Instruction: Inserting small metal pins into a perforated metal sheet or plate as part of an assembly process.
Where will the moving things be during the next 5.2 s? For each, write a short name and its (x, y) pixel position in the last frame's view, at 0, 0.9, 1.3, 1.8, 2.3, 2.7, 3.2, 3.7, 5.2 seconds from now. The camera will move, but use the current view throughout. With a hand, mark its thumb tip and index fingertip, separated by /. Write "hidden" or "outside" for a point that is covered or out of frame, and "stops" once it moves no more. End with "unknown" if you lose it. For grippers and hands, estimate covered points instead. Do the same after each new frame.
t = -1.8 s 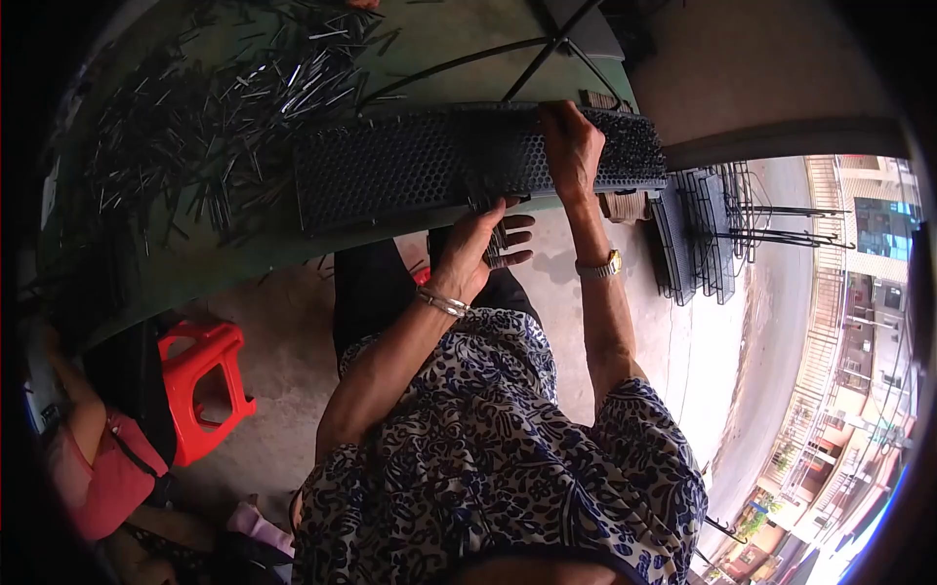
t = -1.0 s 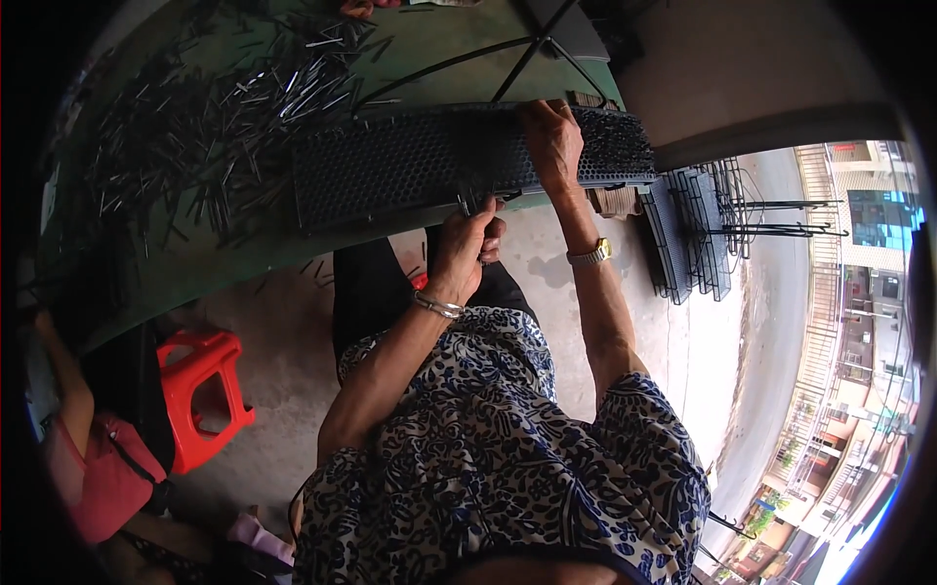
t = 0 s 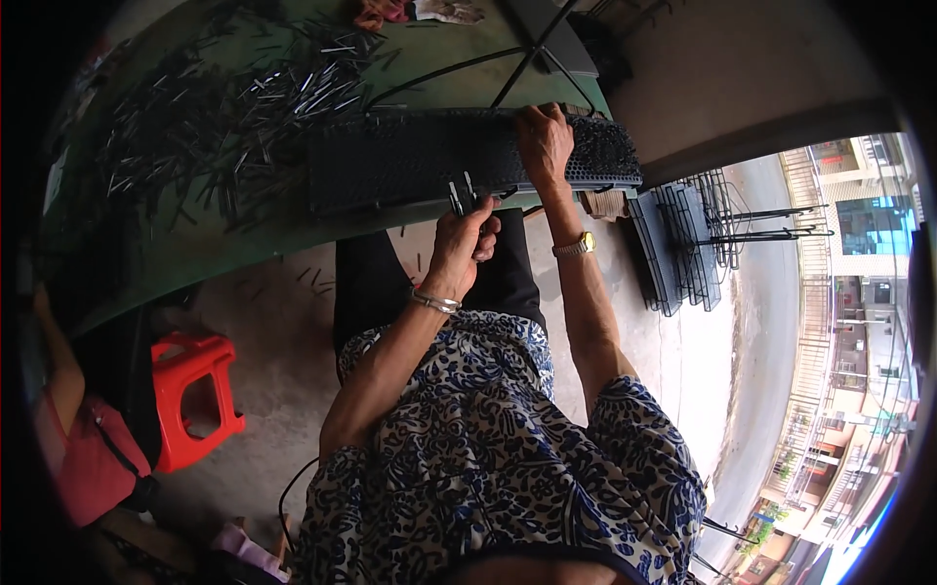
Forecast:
bunch of small dark metal pins: (464, 199) (465, 195) (465, 191) (471, 190) (471, 188) (469, 187) (481, 186) (471, 188) (471, 199)
left hand: (490, 199)/(499, 210) (493, 196)/(503, 204) (494, 192)/(502, 203) (498, 189)/(507, 200) (496, 187)/(505, 198) (492, 185)/(502, 201) (503, 186)/(515, 201) (497, 188)/(509, 199) (494, 189)/(506, 196)
right hand: (518, 115)/(522, 111) (522, 128)/(520, 116) (524, 135)/(527, 120) (554, 135)/(556, 135) (525, 146)/(531, 141) (535, 142)/(539, 139) (513, 119)/(517, 117) (514, 148)/(506, 144) (521, 111)/(524, 112)

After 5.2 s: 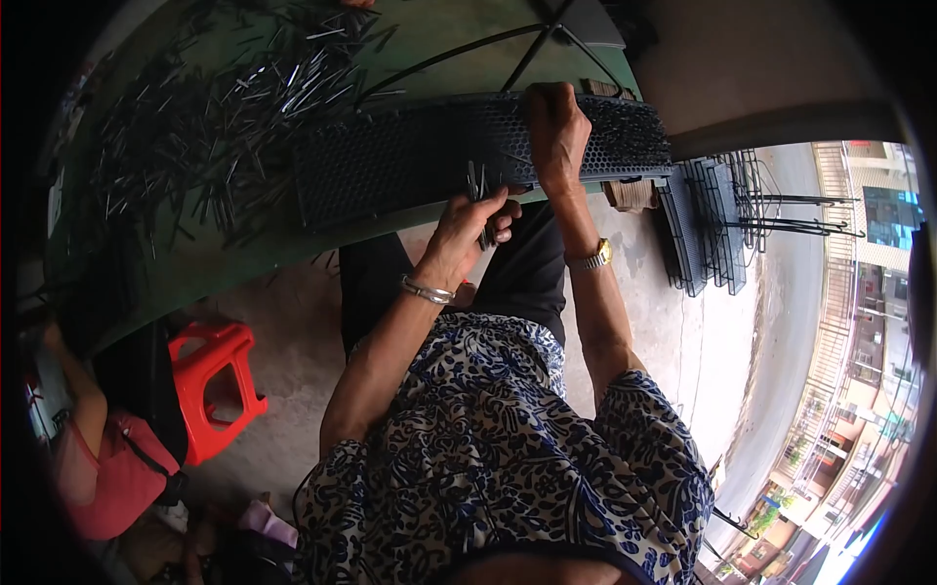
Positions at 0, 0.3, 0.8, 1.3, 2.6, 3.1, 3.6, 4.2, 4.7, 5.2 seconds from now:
bunch of small dark metal pins: (480, 196) (478, 202) (470, 216) (473, 201) (475, 195) (478, 200) stops
left hand: (505, 186)/(520, 191) (498, 184)/(512, 188) (489, 190)/(503, 197) (495, 197)/(504, 203) (505, 192)/(509, 200) (494, 188)/(505, 196) (492, 194)/(504, 201) (495, 191)/(508, 197) (503, 201)/(511, 202) (502, 206)/(509, 205)
right hand: (536, 93)/(539, 94) (519, 96)/(525, 94) (508, 146)/(506, 138) (537, 99)/(541, 91) (515, 185)/(510, 180) (557, 117)/(556, 114) (536, 118)/(539, 114) (537, 119)/(544, 106) (513, 185)/(510, 180) (514, 179)/(509, 182)

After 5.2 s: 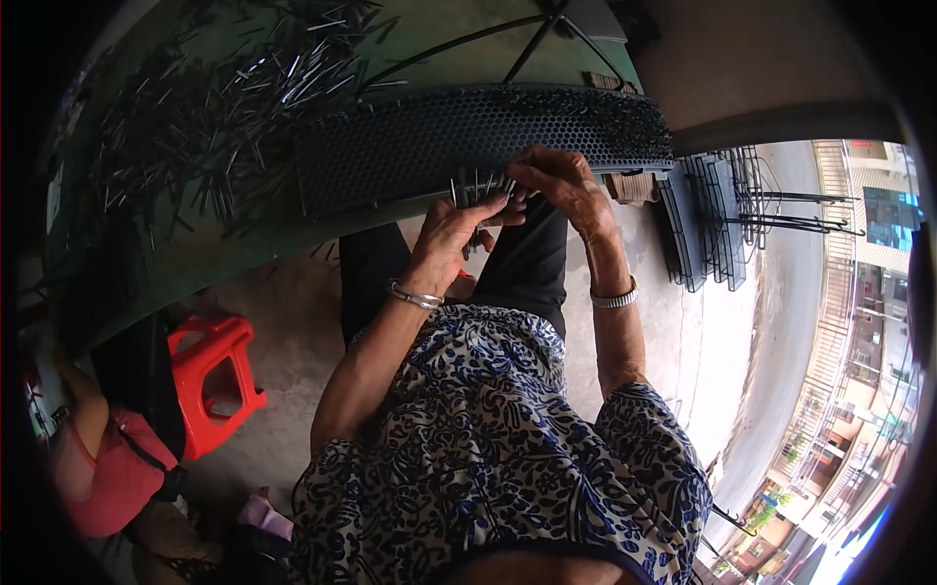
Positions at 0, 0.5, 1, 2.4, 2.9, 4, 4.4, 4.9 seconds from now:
left hand: (504, 196)/(511, 195) (488, 179)/(500, 185) (479, 182)/(500, 187) (481, 179)/(501, 188) (490, 181)/(508, 193) (482, 168)/(501, 182) (503, 180)/(513, 197) (488, 177)/(503, 194)
right hand: (516, 169)/(511, 172) (539, 94)/(538, 92) (529, 90)/(530, 83) (512, 96)/(514, 90) (500, 176)/(492, 165) (513, 184)/(509, 166) (523, 168)/(517, 163) (558, 123)/(559, 123)

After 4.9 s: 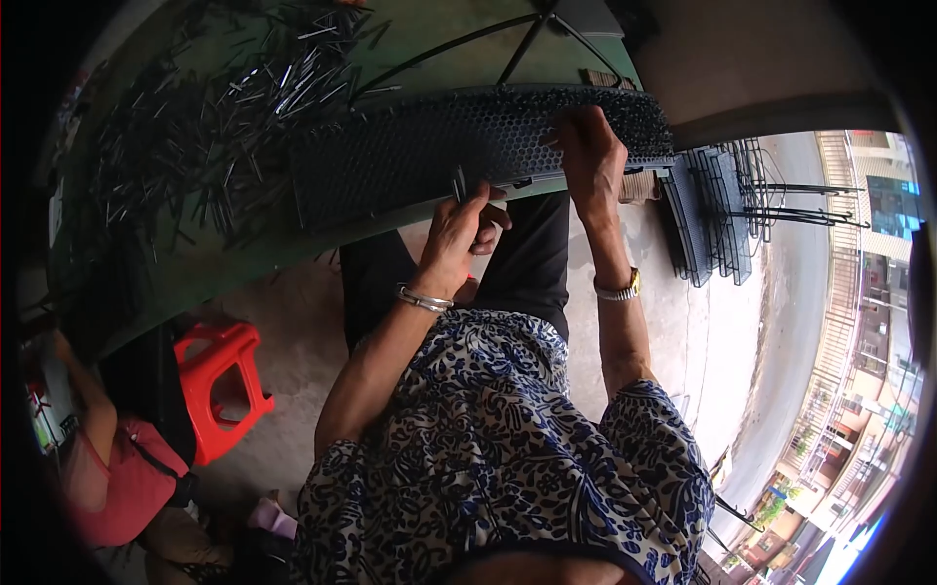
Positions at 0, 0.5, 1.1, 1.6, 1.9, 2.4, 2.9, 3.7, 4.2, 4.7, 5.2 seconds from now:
bunch of small dark metal pins: (466, 190) (480, 212) (471, 196) (469, 193) (475, 197) (477, 197) (477, 192) (461, 176) (463, 185) (459, 180) (453, 186)
left hand: (486, 182)/(502, 199) (489, 193)/(507, 196) (488, 192)/(499, 203) (490, 190)/(504, 201) (498, 193)/(512, 207) (498, 195)/(514, 210) (490, 195)/(509, 205) (481, 173)/(481, 198) (483, 176)/(479, 214) stops
right hand: (555, 125)/(556, 124) (544, 101)/(549, 100) (534, 102)/(532, 96) (508, 175)/(505, 169) (508, 181)/(503, 176) (506, 179)/(507, 184) (510, 164)/(509, 173) (515, 167)/(509, 156) (510, 171)/(497, 163) (513, 147)/(506, 152) (517, 91)/(521, 90)

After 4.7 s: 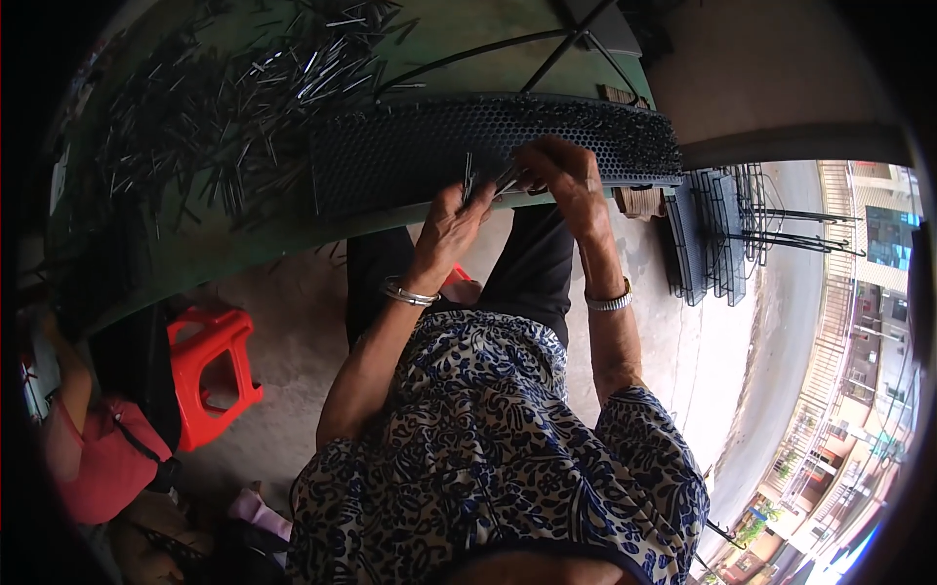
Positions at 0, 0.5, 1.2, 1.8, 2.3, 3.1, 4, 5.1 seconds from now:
left hand: (493, 184)/(487, 211) (488, 186)/(494, 213) (481, 176)/(492, 200) (496, 181)/(499, 212) (494, 182)/(509, 199) (494, 185)/(511, 198) (507, 190)/(515, 204) (497, 188)/(515, 210)
right hand: (534, 153)/(526, 158) (541, 100)/(544, 99) (520, 106)/(524, 95) (517, 173)/(510, 171) (555, 114)/(556, 112) (524, 152)/(524, 139) (572, 139)/(569, 135) (541, 134)/(543, 122)

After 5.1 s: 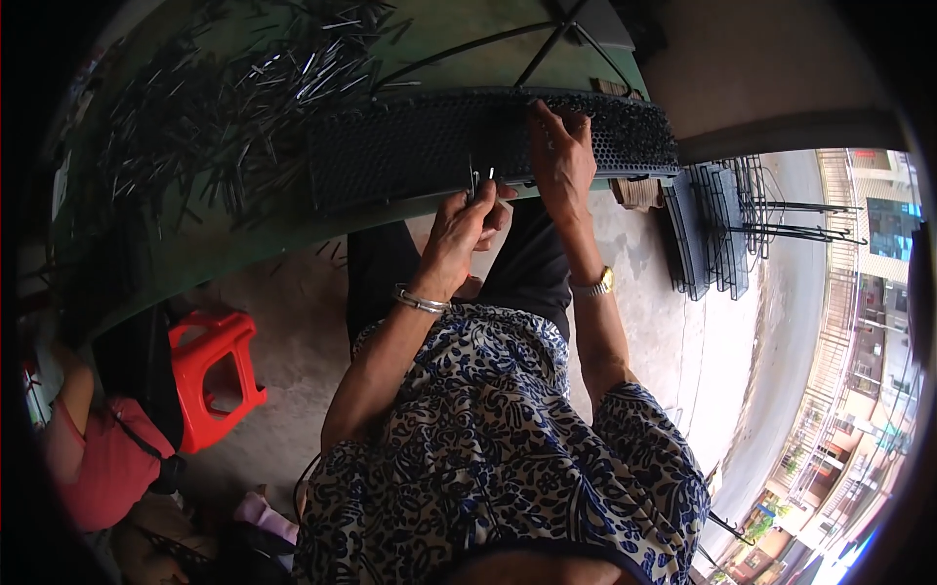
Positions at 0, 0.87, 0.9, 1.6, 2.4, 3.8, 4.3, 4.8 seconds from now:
bunch of small dark metal pins: (480, 181) (476, 181) (479, 182) (482, 186) (484, 185) (493, 192) (481, 227) (478, 222)
left hand: (492, 180)/(511, 201) (489, 182)/(509, 206) (492, 183)/(512, 207) (497, 186)/(518, 212) (497, 184)/(522, 209) (506, 193)/(528, 215) (494, 192)/(511, 198) (493, 195)/(507, 195)
right hand: (534, 126)/(536, 114) (538, 106)/(538, 103) (536, 100)/(536, 98) (518, 84)/(520, 79) (505, 94)/(506, 84) (507, 165)/(503, 169) (539, 103)/(541, 100) (521, 100)/(526, 98)

